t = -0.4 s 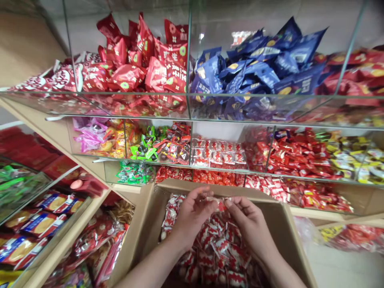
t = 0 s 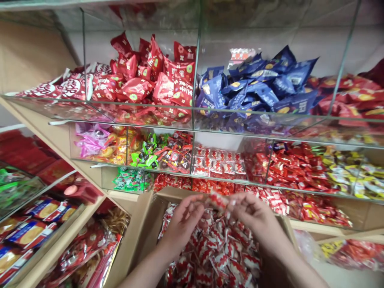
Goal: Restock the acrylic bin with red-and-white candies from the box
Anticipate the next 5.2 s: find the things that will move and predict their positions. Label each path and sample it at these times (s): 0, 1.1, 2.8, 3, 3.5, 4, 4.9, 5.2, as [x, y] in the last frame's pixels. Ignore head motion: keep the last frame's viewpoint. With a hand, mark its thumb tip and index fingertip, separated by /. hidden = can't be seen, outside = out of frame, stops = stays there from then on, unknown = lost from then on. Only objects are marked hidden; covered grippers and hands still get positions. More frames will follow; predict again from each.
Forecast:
red-and-white wrapped candy: hidden hidden hidden [211, 238] [218, 223] [218, 226] [216, 227] [222, 151]
left hand: [203, 208]/[203, 199] [211, 161]/[212, 148] [201, 250]/[205, 249] [209, 225]/[213, 223] [214, 232]/[212, 221] [212, 226]/[211, 225] [202, 221]/[203, 225] [204, 225]/[205, 229]
right hand: [230, 204]/[230, 199] [212, 150]/[211, 152] unknown

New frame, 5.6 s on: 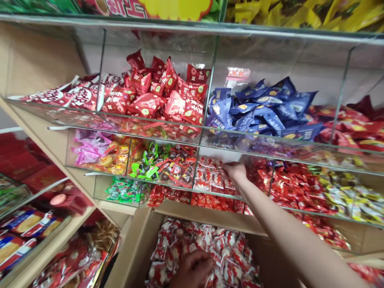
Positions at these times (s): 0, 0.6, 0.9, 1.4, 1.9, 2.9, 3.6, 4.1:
red-and-white wrapped candy: hidden hidden hidden [197, 263] [218, 264] [226, 256] [220, 264] [209, 258]
right hand: [219, 163]/[222, 165] [217, 167]/[219, 169] [219, 161]/[218, 159] [225, 168]/[223, 165] [223, 273]/[222, 249] [237, 254]/[239, 262] [224, 271]/[229, 274] [214, 274]/[205, 260]

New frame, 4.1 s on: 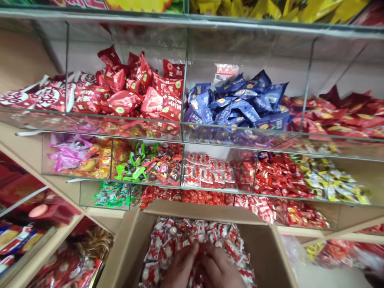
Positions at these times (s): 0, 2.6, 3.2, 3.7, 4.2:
red-and-white wrapped candy: hidden hidden [193, 246] [221, 247] [222, 244]
left hand: [200, 245]/[204, 250] [202, 268]/[201, 259] [196, 256]/[195, 237] [218, 238]/[218, 229] [213, 237]/[219, 233]
right hand: [203, 269]/[194, 257] [203, 162]/[201, 159] [216, 172]/[210, 164] [230, 252]/[228, 254] [235, 273]/[228, 267]

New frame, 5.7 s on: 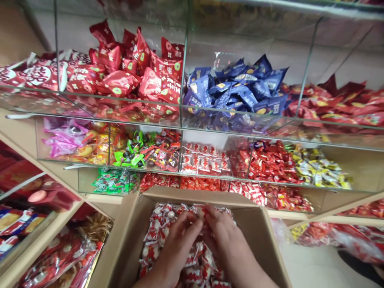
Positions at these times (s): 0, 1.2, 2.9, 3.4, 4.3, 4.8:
red-and-white wrapped candy: hidden hidden hidden hidden [206, 226] [215, 220]

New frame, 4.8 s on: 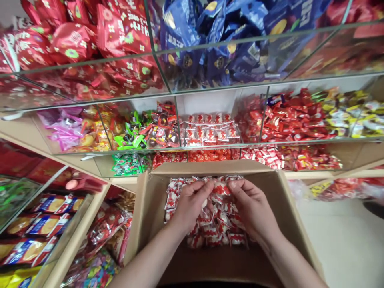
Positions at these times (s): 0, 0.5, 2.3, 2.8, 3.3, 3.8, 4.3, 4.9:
red-and-white wrapped candy: [221, 188] [214, 194] [226, 128] [225, 129] [225, 131] hidden hidden hidden
left hand: [213, 184]/[217, 186] [215, 196]/[214, 195] [225, 137]/[224, 131] [224, 139]/[223, 134] [227, 143]/[222, 134] [221, 142]/[222, 135] [219, 141]/[220, 135] [215, 142]/[214, 134]
right hand: [230, 184]/[231, 191] [221, 202]/[219, 193] [233, 126]/[232, 130] [230, 128]/[230, 128] [231, 130]/[229, 131] [231, 129]/[228, 130] [223, 137]/[226, 133] [222, 136]/[224, 132]

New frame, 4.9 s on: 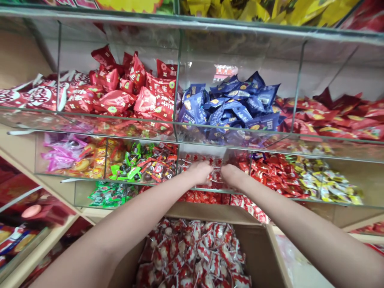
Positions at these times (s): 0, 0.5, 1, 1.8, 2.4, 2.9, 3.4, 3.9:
red-and-white wrapped candy: hidden hidden hidden hidden [194, 240] [199, 239] [205, 242] [194, 240]
left hand: [211, 185]/[210, 176] [212, 179]/[207, 174] [214, 204]/[214, 209] [185, 234]/[190, 237] [191, 232]/[186, 218] [193, 231]/[196, 221] [200, 247]/[194, 222] [191, 241]/[188, 228]

